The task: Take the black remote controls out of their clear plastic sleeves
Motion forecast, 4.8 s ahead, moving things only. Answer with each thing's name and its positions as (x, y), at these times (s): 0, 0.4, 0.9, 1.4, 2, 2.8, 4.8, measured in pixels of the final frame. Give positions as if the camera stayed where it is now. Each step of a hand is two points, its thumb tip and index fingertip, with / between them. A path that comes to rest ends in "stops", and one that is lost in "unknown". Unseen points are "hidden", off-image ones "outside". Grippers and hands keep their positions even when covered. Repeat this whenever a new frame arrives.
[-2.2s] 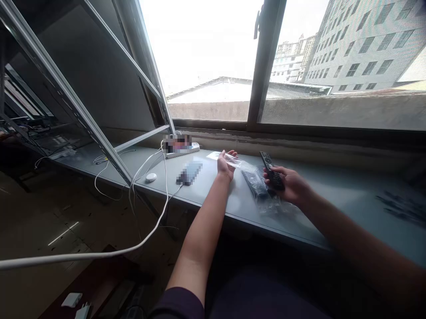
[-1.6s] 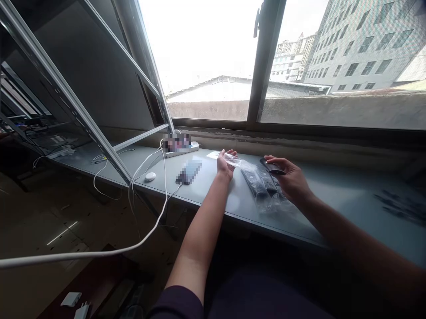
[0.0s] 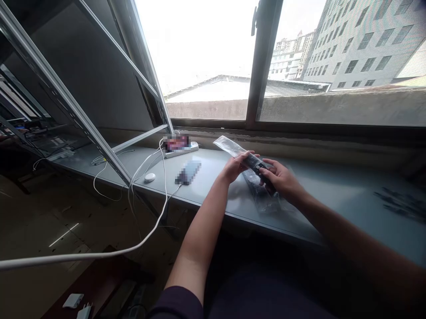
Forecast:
black remote control: (258, 169) (251, 165) (252, 162) (252, 161) (253, 161) (252, 161) (243, 179)
clear plastic sleeve: (232, 149) (223, 147) (238, 148) (239, 148) (241, 151) (246, 156) (243, 182)
left hand: (251, 151)/(254, 152) (241, 146)/(239, 146) (257, 158)/(255, 155) (245, 147)/(245, 147) (242, 147)/(243, 149) (237, 148)/(242, 147) unknown
right hand: (257, 169)/(260, 160) (255, 171)/(255, 175) (256, 171)/(258, 165) (256, 170)/(260, 164) (257, 169)/(262, 159) (257, 168)/(262, 161) (250, 194)/(258, 198)

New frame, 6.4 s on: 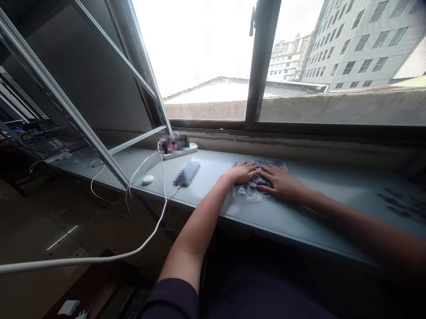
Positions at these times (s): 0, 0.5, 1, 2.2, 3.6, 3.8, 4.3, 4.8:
black remote control: (283, 167) (287, 173) (292, 175) (263, 176) (256, 185) stops
clear plastic sleeve: (284, 168) (289, 180) (293, 178) hidden hidden hidden (248, 176) hidden
left hand: (260, 171)/(261, 167) (257, 162)/(256, 164) (257, 157)/(257, 149) (251, 151)/(254, 164) unknown
right hand: (257, 187)/(254, 171) (279, 170)/(282, 163) (281, 166)/(283, 169) (256, 177)/(257, 182) (256, 175)/(255, 181) (255, 174)/(255, 182) (255, 176)/(254, 180) (256, 176)/(254, 178)

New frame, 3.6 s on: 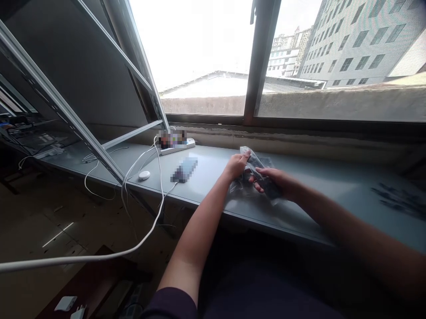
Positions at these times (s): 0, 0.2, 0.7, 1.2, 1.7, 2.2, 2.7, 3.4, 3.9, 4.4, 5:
black remote control: (264, 177) (264, 177) (265, 179) (265, 178) (268, 181) (267, 181) (267, 177) (273, 164) (270, 166) stops
clear plastic sleeve: (260, 174) (259, 172) (255, 166) (249, 161) (250, 158) (248, 155) (242, 151) (237, 150) (236, 151) (234, 152) (232, 152)
right hand: (254, 170)/(253, 177) (254, 170)/(253, 177) (253, 172)/(252, 176) (254, 172)/(252, 174) (255, 170)/(253, 174) (255, 170)/(253, 173) (255, 170)/(254, 172) (263, 160)/(258, 155) (259, 164)/(256, 162) stops

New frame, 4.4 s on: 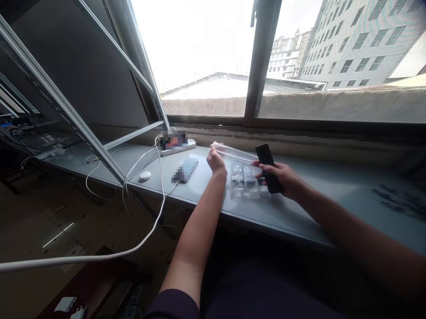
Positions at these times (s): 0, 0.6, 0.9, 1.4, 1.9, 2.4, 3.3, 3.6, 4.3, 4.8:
black remote control: (269, 168) (269, 168) (272, 167) (271, 166) (268, 166) (272, 166) (266, 171) (268, 170) (265, 160) (265, 165)
clear plastic sleeve: (234, 153) (233, 153) (226, 161) (227, 180) hidden hidden hidden hidden hidden hidden
left hand: (211, 146)/(216, 141) (228, 150)/(223, 146) (226, 158)/(216, 150) (229, 161)/(227, 155) (230, 165)/(233, 161) (230, 162)/(234, 157) (230, 165)/(234, 161) (228, 166)/(233, 161) (234, 159)/(238, 156) (234, 159)/(238, 157)
right hand: (258, 167)/(256, 164) (259, 166)/(254, 162) (264, 162)/(258, 161) (271, 156)/(260, 157) (266, 159)/(264, 158) (271, 154)/(261, 157) (267, 161)/(258, 160) (267, 161)/(257, 159) (261, 164)/(262, 158) (257, 170)/(257, 162)

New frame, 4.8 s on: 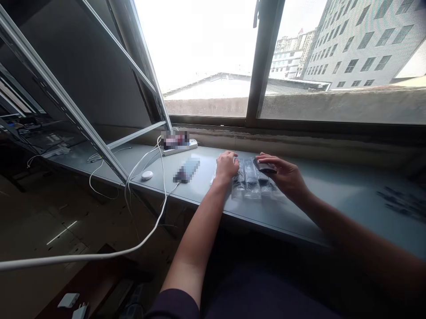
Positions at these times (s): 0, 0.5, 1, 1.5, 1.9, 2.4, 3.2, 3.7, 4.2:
black remote control: (266, 166) (261, 165) (265, 164) (282, 177) (284, 176) (278, 171) stops
black remote control: (264, 180) (264, 180) (264, 180) (264, 180) (264, 180) (264, 180) (270, 176) (268, 174) (257, 168)
clear plastic sleeve: (266, 186) (266, 186) (266, 186) (266, 186) (266, 186) (266, 186) (271, 181) (270, 178) (253, 172)
left hand: (235, 159)/(239, 157) (237, 157)/(239, 159) (238, 158)/(238, 161) (240, 160)/(240, 162) (237, 158)/(238, 160) (236, 159)/(239, 161) (241, 159)/(244, 162) (245, 160)/(247, 162) (247, 152)/(252, 159)
right hand: (258, 170)/(259, 162) (258, 168)/(258, 162) (262, 166)/(265, 152) (276, 170)/(280, 163) (278, 168)/(283, 163) (272, 170)/(276, 173) (264, 172)/(275, 177) (267, 171)/(278, 178) (264, 163)/(266, 163)

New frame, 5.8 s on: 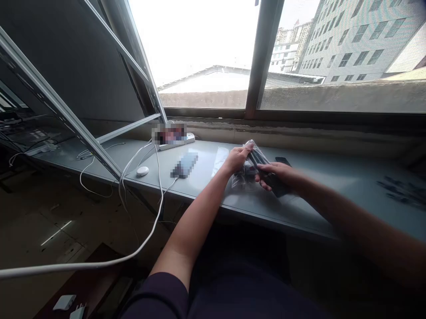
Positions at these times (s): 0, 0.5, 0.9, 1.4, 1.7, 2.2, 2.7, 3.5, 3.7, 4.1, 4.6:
black remote control: (266, 169) (267, 170) (268, 170) (272, 175) (269, 172) (270, 173) (267, 171) (270, 161) (269, 164) (267, 167) (272, 161)
clear plastic sleeve: (264, 167) (264, 165) (262, 161) (259, 157) (256, 153) (252, 150) (242, 144) (240, 143) (237, 145) (233, 148) (238, 143)
right hand: (255, 167)/(257, 172) (255, 165)/(257, 171) (257, 165)/(257, 169) (257, 165)/(257, 170) (256, 165)/(258, 168) (256, 165)/(258, 168) (257, 164)/(257, 169) (261, 158)/(257, 153) (259, 162)/(257, 160) (257, 165)/(256, 163) (263, 157)/(260, 155)

